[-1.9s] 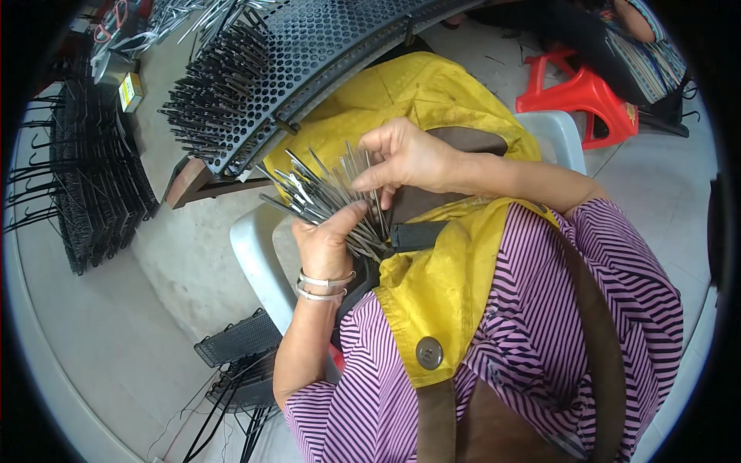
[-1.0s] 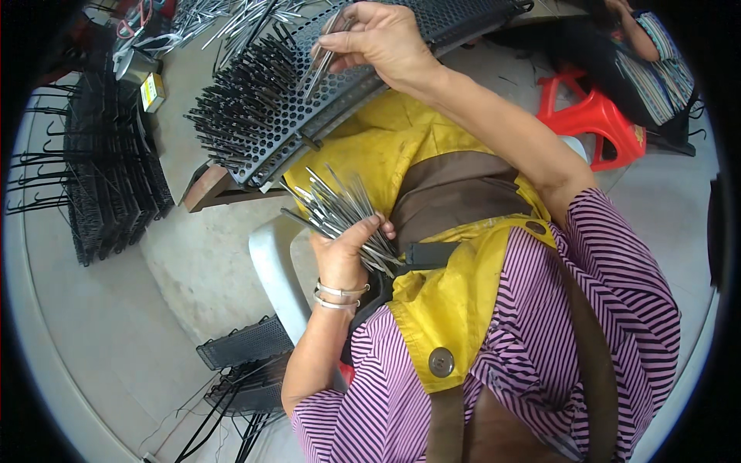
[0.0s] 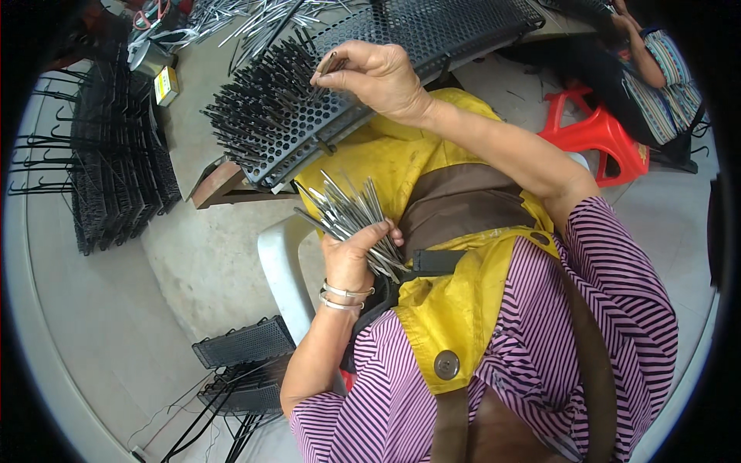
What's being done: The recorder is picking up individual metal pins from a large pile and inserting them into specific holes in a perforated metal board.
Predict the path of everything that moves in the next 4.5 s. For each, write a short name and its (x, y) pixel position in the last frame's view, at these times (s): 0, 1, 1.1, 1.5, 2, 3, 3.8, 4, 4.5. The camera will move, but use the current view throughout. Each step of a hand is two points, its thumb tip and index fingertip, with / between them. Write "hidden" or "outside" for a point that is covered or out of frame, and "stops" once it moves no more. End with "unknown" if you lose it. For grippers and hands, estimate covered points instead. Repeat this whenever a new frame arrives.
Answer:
small bunch of metal pins: (323, 74) (285, 93) (287, 90) (284, 98) hidden hidden hidden hidden hidden
small bunch of metal pins: hidden hidden hidden hidden hidden (388, 208) (372, 114) (334, 76) (324, 75)
left hand: (384, 226)/(383, 218) (383, 228)/(381, 217) (383, 228)/(381, 218) (384, 229)/(381, 220) (386, 227)/(383, 218) (389, 219)/(384, 202) (380, 217)/(380, 210) (383, 218)/(382, 212) unknown
right hand: (323, 81)/(318, 75) (278, 84)/(280, 74) (280, 80)/(282, 70) (273, 91)/(272, 83) (315, 79)/(307, 72) (376, 197)/(373, 195) (380, 78)/(373, 79) (344, 48)/(340, 46) (329, 51)/(325, 47)

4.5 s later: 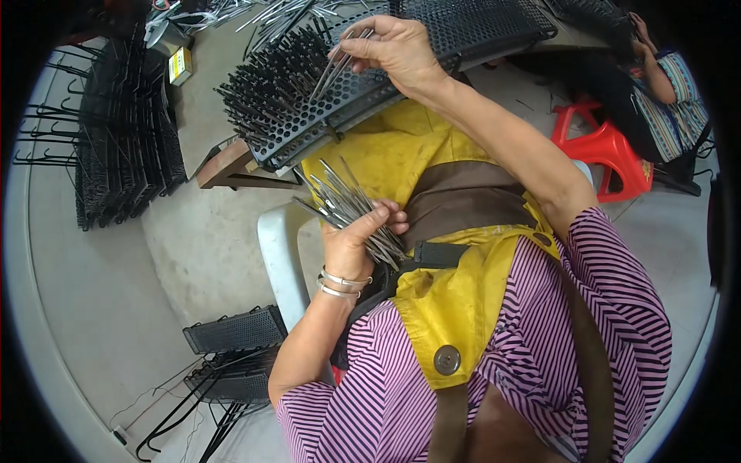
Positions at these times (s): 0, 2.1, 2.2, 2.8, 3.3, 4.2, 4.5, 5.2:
large bundle of metal pins: hidden (358, 208) (358, 208) (350, 208) (351, 210) (342, 208) stops
small bunch of metal pins: (338, 65) (309, 84) (308, 83) (296, 98) hidden hidden hidden hidden
small bunch of metal pins: hidden hidden hidden hidden (369, 176) (285, 101) (273, 119) hidden
right hand: (345, 42)/(342, 38) (302, 69)/(304, 59) (298, 68)/(302, 59) (295, 83)/(314, 73) (348, 154)/(351, 154) (274, 85)/(272, 79) (268, 105)/(266, 100) (268, 115)/(261, 114)

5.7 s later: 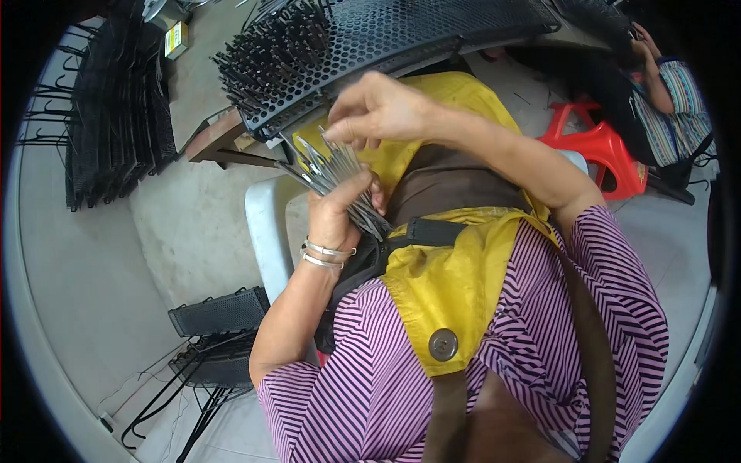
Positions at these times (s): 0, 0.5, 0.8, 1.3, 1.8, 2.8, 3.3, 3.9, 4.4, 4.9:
small bunch of metal pins: hidden (366, 136) (323, 50) (298, 67) hidden hidden hidden hidden hidden hidden
small bunch of metal pins: hidden hidden hidden hidden hidden (381, 186) (376, 143) (346, 41) (332, 34) (326, 45)
left hand: (364, 174)/(365, 166) (373, 178)/(374, 174) (375, 179)/(374, 169) (376, 176)/(375, 169) (374, 174)/(374, 168) (376, 182)/(380, 172) (379, 180)/(382, 176) (379, 181)/(377, 171) stops
right hand: (330, 133)/(340, 127) (351, 101)/(345, 100) (328, 15)/(328, 10) (287, 51)/(288, 42) (275, 72)/(266, 73) (351, 166)/(357, 166) (366, 125)/(370, 127) (361, 13)/(361, 15) (342, 9)/(342, 10) (324, 38)/(321, 35)

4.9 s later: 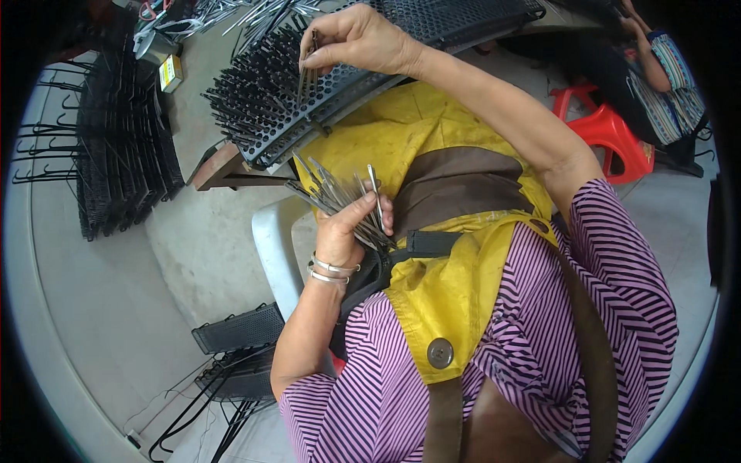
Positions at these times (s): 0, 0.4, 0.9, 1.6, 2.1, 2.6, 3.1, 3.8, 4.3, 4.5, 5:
small bunch of metal pins: (308, 69) (281, 86) (271, 93) (274, 92) (267, 92) (275, 90) (278, 95) hidden hidden hidden hidden
right hand: (305, 63)/(302, 60) (279, 83)/(272, 76) (272, 80)/(268, 75) (277, 76)/(276, 70) (269, 81)/(272, 75) (278, 76)/(277, 64) (272, 90)/(284, 79) (304, 95)/(314, 90) (301, 76)/(311, 70) (305, 90)/(313, 78) (364, 184)/(361, 182)

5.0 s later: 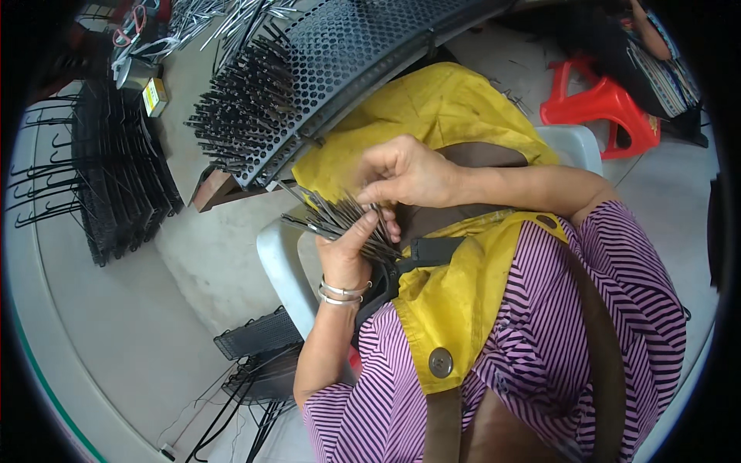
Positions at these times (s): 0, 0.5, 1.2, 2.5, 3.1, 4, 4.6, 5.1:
large bundle of metal pins: (344, 223) (339, 224) (378, 209) (348, 190) (311, 189) (390, 191) (412, 215) (385, 164)
black perforated metal board: (354, 42) (354, 42) (354, 42) (410, 62) (388, 63) (375, 34) stops
single metal pin: hidden hidden hidden hidden hidden hidden (379, 153) (371, 83)
left hand: (375, 214)/(373, 202) (368, 205)/(372, 217) (410, 199)/(404, 208) (375, 176)/(359, 151) (330, 169)/(327, 156) (425, 190)/(428, 179) (449, 229)/(451, 221) (417, 176)/(423, 171)
right hand: (363, 198)/(360, 196) (385, 80)/(379, 75) (246, 113)/(232, 98) outside outside (322, 70)/(316, 67) (370, 105)/(358, 116) (371, 87)/(377, 98)

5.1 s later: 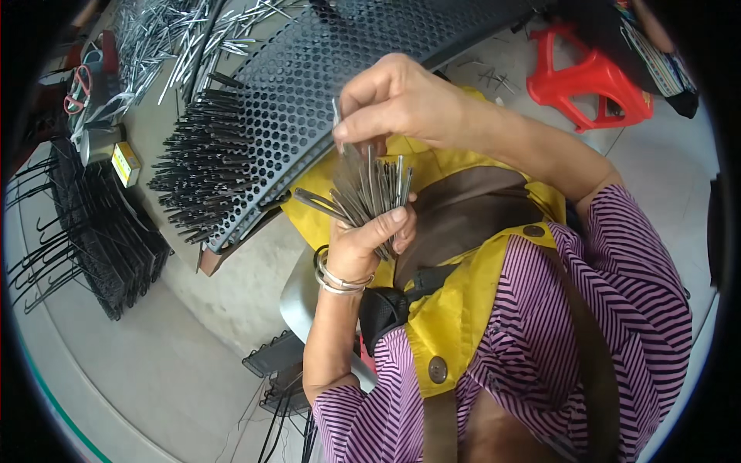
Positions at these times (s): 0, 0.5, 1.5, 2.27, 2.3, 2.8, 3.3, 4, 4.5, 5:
large bundle of metal pins: (370, 203) (342, 199) (334, 207) (337, 213) stops
single metal pin: (339, 127) (267, 12) hidden hidden hidden hidden hidden hidden hidden hidden
small bunch of metal pins: hidden hidden (365, 165) (377, 176) (378, 175) (303, 21) (272, 20) (260, 52) (225, 74) hidden
left hand: (404, 213)/(409, 200) (372, 200)/(375, 181) (376, 199)/(366, 181) (379, 202)/(371, 192) (378, 201)/(371, 193) (376, 208)/(378, 200) unknown
right hand: (341, 134)/(349, 142) (264, 16)/outside (345, 174)/(332, 151) (367, 156)/(364, 151) (368, 155)/(365, 150) outside (272, 3)/outside (272, 44)/(262, 40) (224, 58)/(237, 51) (225, 72)/(220, 72)

